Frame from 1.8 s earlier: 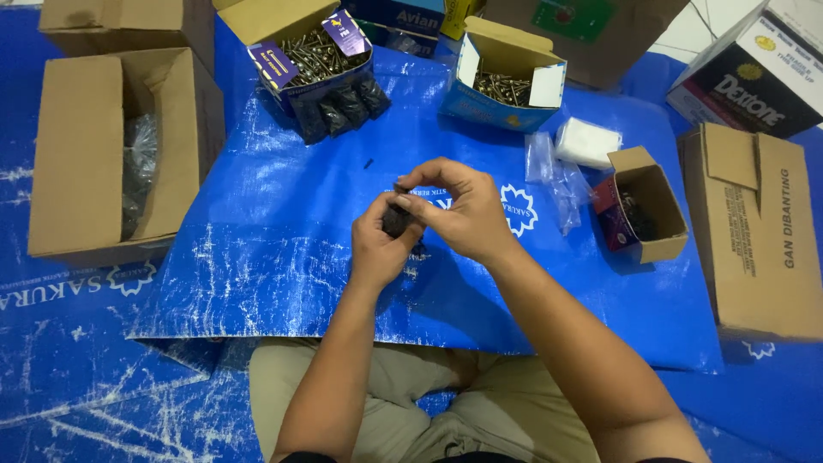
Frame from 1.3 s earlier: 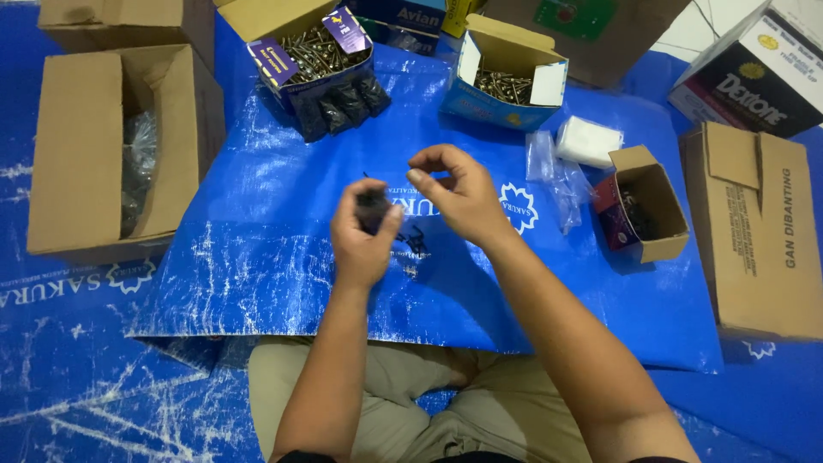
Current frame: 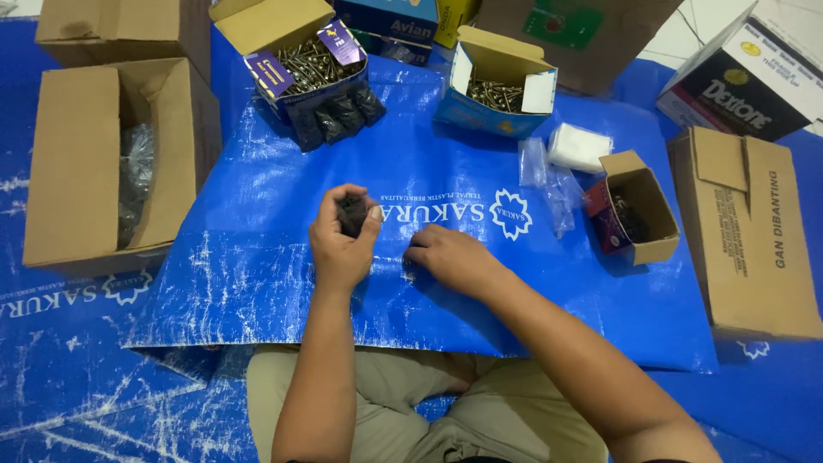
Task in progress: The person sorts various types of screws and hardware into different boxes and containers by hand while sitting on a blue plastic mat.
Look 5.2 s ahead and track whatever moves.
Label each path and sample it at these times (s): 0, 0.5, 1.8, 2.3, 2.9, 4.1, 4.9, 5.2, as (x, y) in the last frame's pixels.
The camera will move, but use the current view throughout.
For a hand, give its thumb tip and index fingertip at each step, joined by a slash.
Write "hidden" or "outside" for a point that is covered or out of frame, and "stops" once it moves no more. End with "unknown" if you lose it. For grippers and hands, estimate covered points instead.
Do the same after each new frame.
small plastic bag of black screws: (351, 215) (363, 218) (389, 223) (386, 224) (351, 220) (368, 223) (370, 223) (381, 226)
left hand: (376, 208)/(364, 191) (390, 210)/(382, 205) (423, 220)/(404, 210) (422, 220)/(402, 208) (377, 208)/(369, 206) (395, 212)/(379, 192) (401, 212)/(387, 203) (412, 220)/(398, 207)
right hand: (422, 258)/(413, 256) (421, 246)/(417, 253) (394, 210)/(401, 192) (394, 209)/(400, 192) (390, 256)/(388, 219) (424, 261)/(421, 266) (435, 200)/(434, 183) (423, 188)/(425, 168)

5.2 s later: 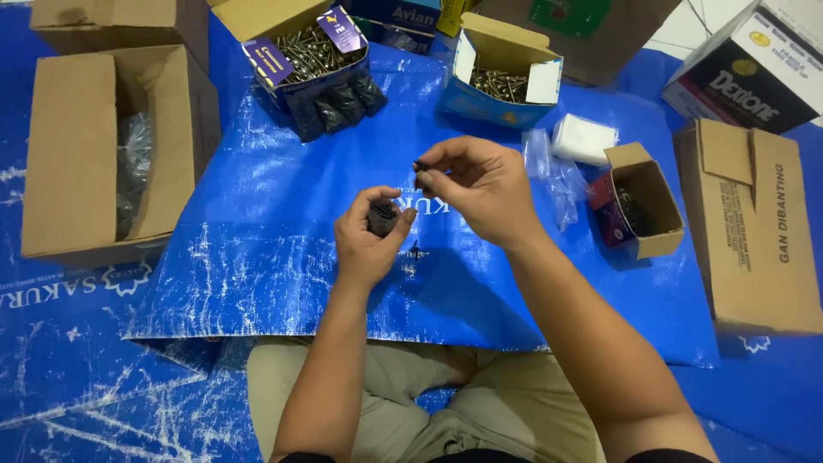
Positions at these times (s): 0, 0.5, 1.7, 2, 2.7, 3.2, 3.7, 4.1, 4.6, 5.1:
small plastic bag of black screws: (382, 217) (389, 216) (389, 216) (396, 216) (465, 261) (479, 289) (500, 288) (493, 293) stops
left hand: (414, 211)/(399, 198) (425, 207)/(408, 197) (421, 213)/(404, 201) (426, 212)/(409, 199) (445, 249)/(456, 246) (509, 289)/(494, 278) (412, 228)/(418, 205) (402, 252)/(401, 235) (404, 247)/(407, 242) (466, 255)/(472, 244)
right hand: (425, 178)/(427, 158) (410, 196)/(409, 179) (411, 204)/(400, 189) (423, 236)/(419, 195) (453, 274)/(463, 225) (459, 299)/(486, 236) (465, 291)/(481, 254) (464, 291)/(493, 260) (464, 295)/(486, 266) (465, 292)/(485, 266)

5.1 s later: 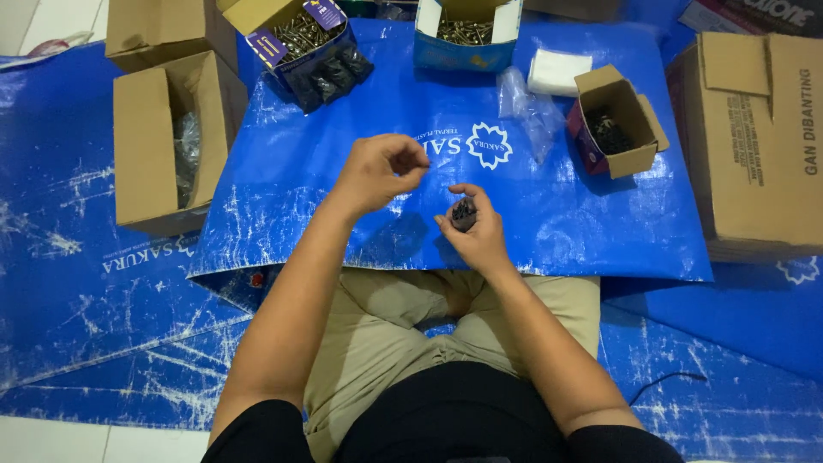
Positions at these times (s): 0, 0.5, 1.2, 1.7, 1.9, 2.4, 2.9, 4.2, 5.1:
small plastic bag of black screws: (463, 215) (471, 212) (472, 213) (466, 213) (461, 213) (466, 212) (468, 211) (405, 172) (300, 98)
single black screw: (382, 170) (382, 170) (404, 170) (422, 170) (457, 193) hidden hidden hidden hidden
left hand: (422, 177)/(424, 166) (470, 198)/(479, 184) (377, 171)/(379, 154) (416, 174)/(416, 167) (448, 197)/(450, 185) (372, 236)/(367, 225) (365, 233)/(369, 229) (410, 183)/(390, 151) (306, 105)/(292, 91)
right hand: (441, 218)/(454, 193) (437, 207)/(459, 181) (446, 216)/(461, 193) (439, 218)/(454, 196) (438, 216)/(451, 194) (438, 213)/(455, 190) (441, 211)/(455, 190) (398, 187)/(404, 167) (310, 110)/(307, 89)

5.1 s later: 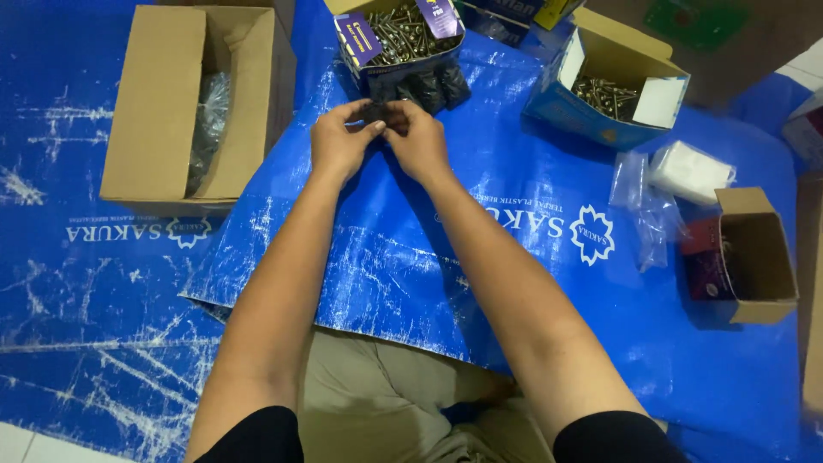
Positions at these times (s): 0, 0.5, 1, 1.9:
small plastic bag of black screws: (374, 114) (372, 110) (394, 139) (394, 139)
left hand: (381, 127)/(367, 104) (377, 125)/(363, 90) (529, 212)/(553, 199) (650, 194)/(666, 178)
right hand: (384, 134)/(387, 107) (391, 131)/(394, 103) (534, 228)/(536, 221) (692, 180)/(700, 178)

